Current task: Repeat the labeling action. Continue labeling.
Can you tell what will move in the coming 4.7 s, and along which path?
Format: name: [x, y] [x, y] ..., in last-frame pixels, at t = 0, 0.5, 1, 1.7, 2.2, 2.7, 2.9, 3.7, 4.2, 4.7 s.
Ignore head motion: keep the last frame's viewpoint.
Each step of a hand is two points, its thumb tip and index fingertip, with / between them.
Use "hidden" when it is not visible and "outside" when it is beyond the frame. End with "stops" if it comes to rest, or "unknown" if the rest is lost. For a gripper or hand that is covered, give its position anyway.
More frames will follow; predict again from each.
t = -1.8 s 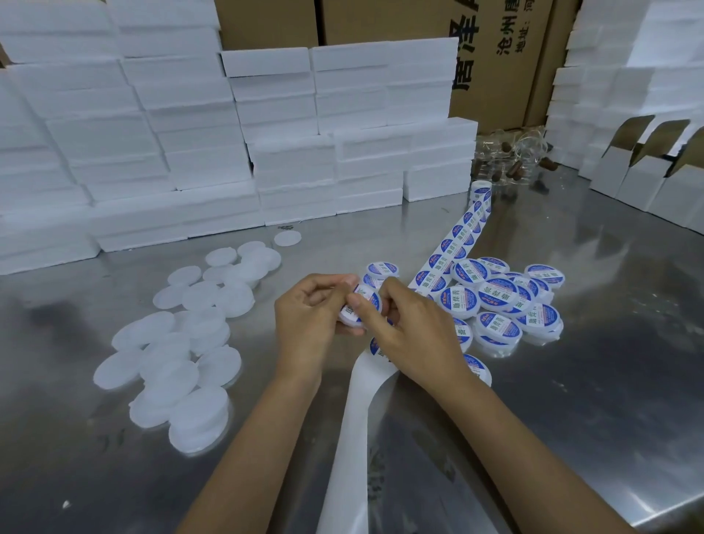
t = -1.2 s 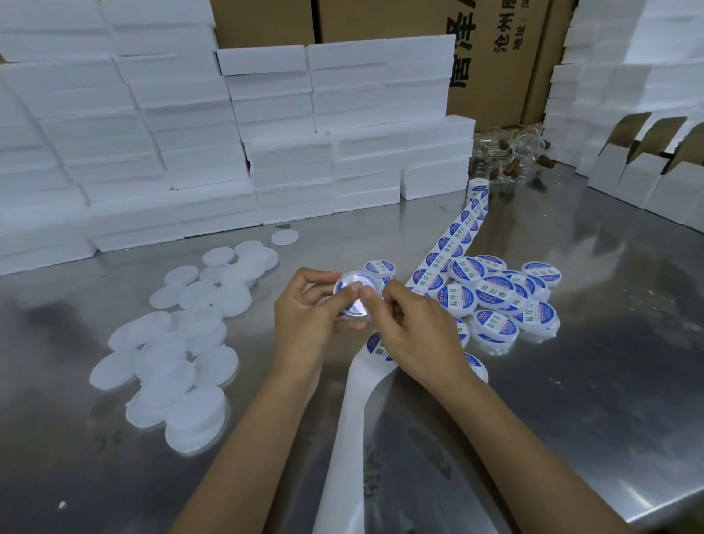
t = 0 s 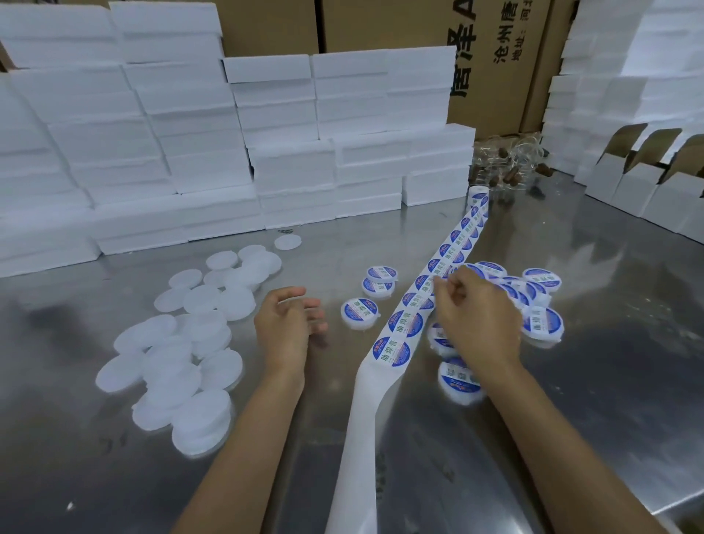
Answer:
round white plastic container: hidden [263, 273] [272, 265] [342, 305] [346, 315] [342, 317] [341, 317] [347, 297] [347, 290] [361, 292]
long strip of blue labels: [418, 295] [418, 295] [418, 295] [416, 296] [406, 301] [404, 300] [414, 286] [424, 286] stops
round blue and white sticker: [391, 351] [391, 351] [391, 351] [391, 351] [366, 359] [364, 349] [366, 331] [348, 294] [347, 288] [361, 290]
left hand: [293, 313]/[304, 294] [252, 303]/[259, 284] [259, 276]/[246, 270] [361, 306]/[355, 287] [349, 303]/[360, 291] [334, 283]/[355, 293] [332, 281]/[353, 297] [314, 260]/[354, 275] [315, 262]/[353, 265] [367, 302]/[356, 271]
right hand: [442, 277]/[452, 299] [268, 285]/[256, 262] [283, 263]/[282, 271] [401, 335]/[383, 323] [362, 355]/[372, 327] [364, 343]/[360, 328] [370, 324]/[373, 321] [338, 300]/[349, 283] [328, 295]/[369, 304] [379, 273]/[378, 295]

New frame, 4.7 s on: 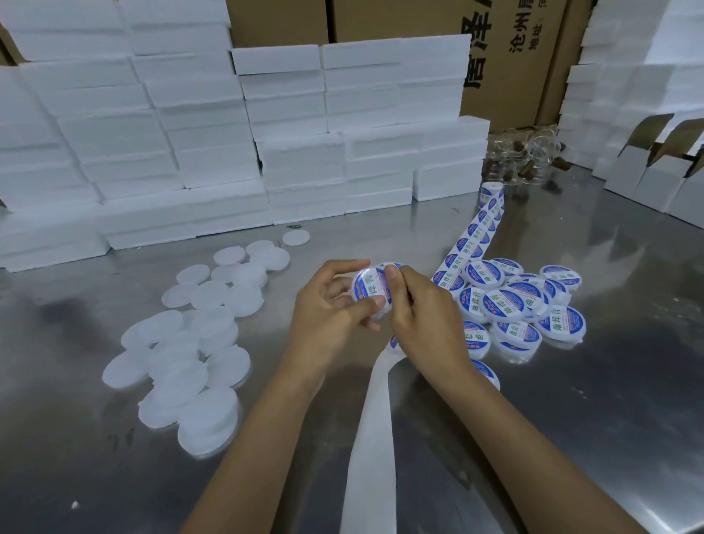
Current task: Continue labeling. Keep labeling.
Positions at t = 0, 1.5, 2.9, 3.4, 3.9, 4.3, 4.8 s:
round white plastic container: [373, 290] [507, 274] [503, 288] stops
round white plastic container: hidden hidden [275, 252] [316, 280] [358, 299] stops
long strip of blue labels: [443, 281] [443, 281] [443, 281] [443, 281] [427, 292] stops
round blue and white sticker: [373, 287] [507, 270] [503, 286] stops
round blue and white sticker: hidden [406, 335] [406, 335] [406, 335] [389, 352] [382, 354] [378, 355]
left hand: [379, 299]/[368, 267] [332, 291]/[338, 287] [266, 281]/[266, 270] [316, 283]/[317, 251] [362, 310]/[369, 277] stops
right hand: [392, 269]/[390, 292] [500, 268]/[514, 307] [267, 265]/[280, 232] [350, 291]/[350, 260] [379, 348]/[388, 318] [380, 343]/[383, 325] [377, 347]/[385, 330]

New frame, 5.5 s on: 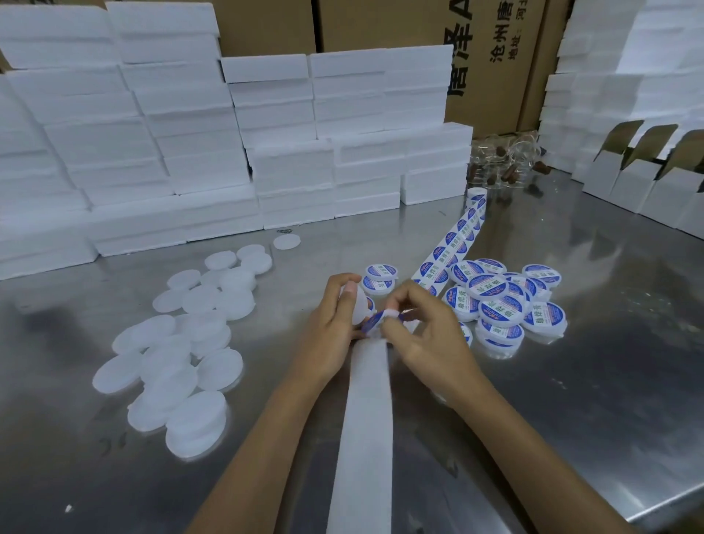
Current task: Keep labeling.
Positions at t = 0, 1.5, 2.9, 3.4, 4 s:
round white plastic container: [356, 305] [351, 293] [439, 269] [469, 274] [528, 311]
round blue and white sticker: [380, 320] [351, 291] [440, 268] [469, 271] [528, 309]
left hand: [348, 284]/[364, 280] [319, 264]/[357, 269] [367, 305]/[360, 275] [309, 308]/[321, 288] [276, 270]/[282, 257]
right hand: [384, 316]/[387, 318] [345, 286]/[361, 305] [459, 265]/[459, 299] [467, 265]/[476, 297] [302, 260]/[307, 242]

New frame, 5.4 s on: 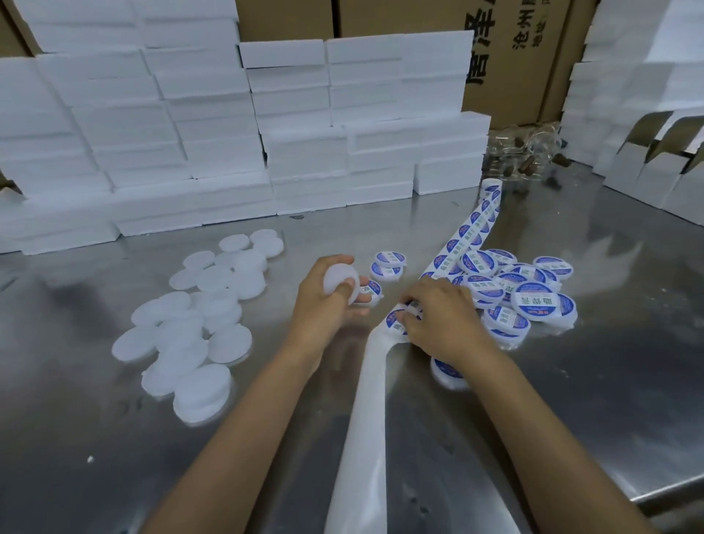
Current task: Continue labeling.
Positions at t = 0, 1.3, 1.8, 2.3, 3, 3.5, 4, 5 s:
round white plastic container: [341, 283] [343, 290] [373, 288] [372, 280] [384, 283] [376, 285] [380, 279] [492, 279]
round blue and white sticker: [401, 320] [386, 284] [376, 286] [372, 278] [385, 282] [376, 284] [380, 278] [492, 277]
left hand: [346, 283]/[353, 262] [327, 256]/[354, 268] [343, 251]/[387, 267] [340, 251]/[390, 259] [356, 255]/[399, 259] [373, 282]/[379, 262] [363, 263]/[353, 278] [274, 281]/[290, 275]
right hand: [400, 311]/[401, 305] [384, 283]/[400, 278] [368, 291]/[388, 280] [358, 290]/[399, 292] [371, 274]/[409, 314] [398, 267]/[404, 302] [393, 274]/[405, 304] [389, 265]/[403, 284]

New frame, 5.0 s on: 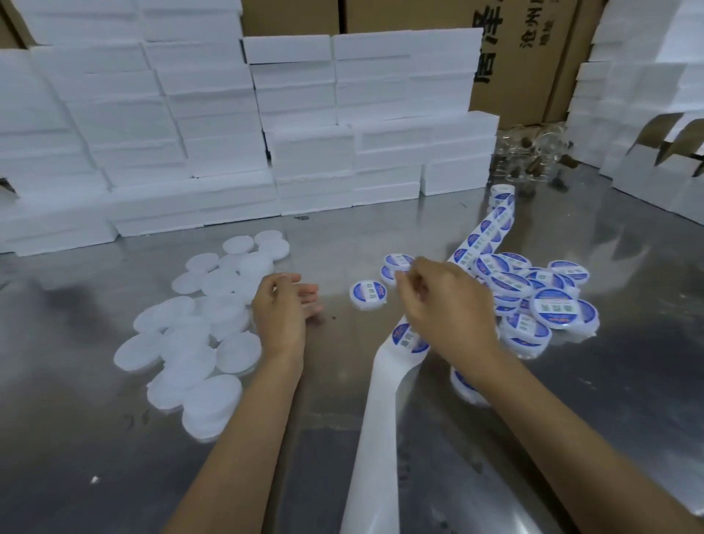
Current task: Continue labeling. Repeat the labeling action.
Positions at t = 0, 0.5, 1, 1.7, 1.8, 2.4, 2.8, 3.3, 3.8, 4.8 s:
round white plastic container: hidden [279, 251] [282, 244] [346, 287] [347, 289] [356, 288] [364, 290] [371, 297] [401, 297] [402, 298]
long strip of blue labels: [462, 258] [462, 258] [462, 258] [440, 279] [439, 279] [436, 281] [425, 286] [441, 287] stops
round blue and white sticker: [410, 338] [410, 338] [410, 338] [401, 339] [398, 338] [401, 333] [401, 339] [411, 297] [406, 296] [404, 297]
left hand: [283, 286]/[299, 280] [265, 272]/[277, 268] [256, 267]/[256, 264] [352, 300]/[357, 266] [361, 300]/[358, 268] [368, 287]/[367, 262] [363, 276]/[374, 266] [380, 268]/[388, 275] [380, 263]/[421, 273] [380, 267]/[428, 272]
right hand: [404, 270]/[419, 291] [286, 261]/[283, 242] [271, 253]/[282, 227] [400, 333]/[407, 318] [396, 334]/[402, 316] [395, 333]/[397, 312] [391, 340]/[402, 331] [410, 304]/[424, 292] [398, 303]/[419, 286] [416, 282]/[433, 314]

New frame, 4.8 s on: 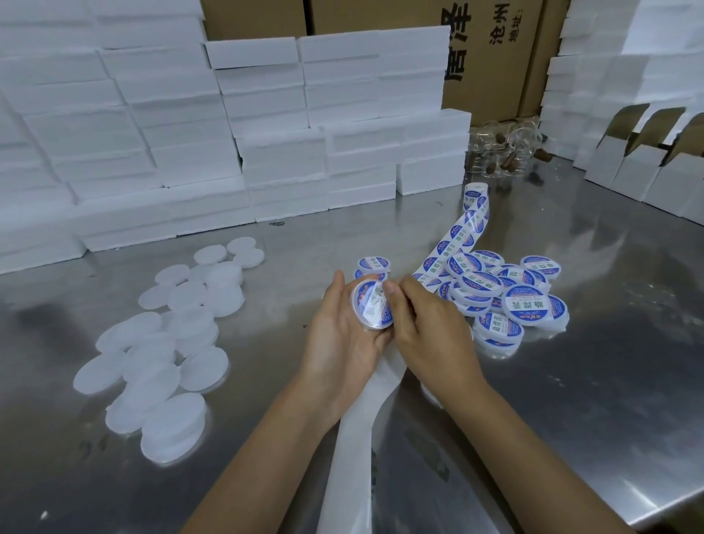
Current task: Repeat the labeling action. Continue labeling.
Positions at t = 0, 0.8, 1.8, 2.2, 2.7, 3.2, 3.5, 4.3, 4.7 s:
round white plastic container: [373, 303] [363, 294] [421, 272] [504, 278] [487, 282] stops
round white plastic container: [249, 258] [249, 258] [249, 258] [249, 258] [249, 258] [248, 257] [257, 253] [320, 304] [314, 303]
long strip of blue labels: [428, 273] [428, 273] [428, 273] [428, 273] [428, 273] [428, 273] [428, 273] [413, 279] [397, 287]
round blue and white sticker: [374, 302] [364, 292] [421, 271] [504, 275] [487, 279] stops
left hand: [345, 273]/[396, 276] [362, 298]/[362, 273] [334, 280]/[347, 289] [307, 286]/[328, 302] [257, 290]/[268, 293] [250, 283]/[259, 283] [237, 283]/[240, 273] [323, 302]/[332, 282] [321, 295]/[326, 278]
right hand: [383, 287]/[401, 318] [362, 298]/[391, 321] [433, 265]/[443, 302] [500, 268]/[505, 304] [316, 269]/[318, 269] [246, 267]/[252, 245] [247, 257]/[267, 234] [408, 311]/[405, 302] [355, 340]/[365, 320]

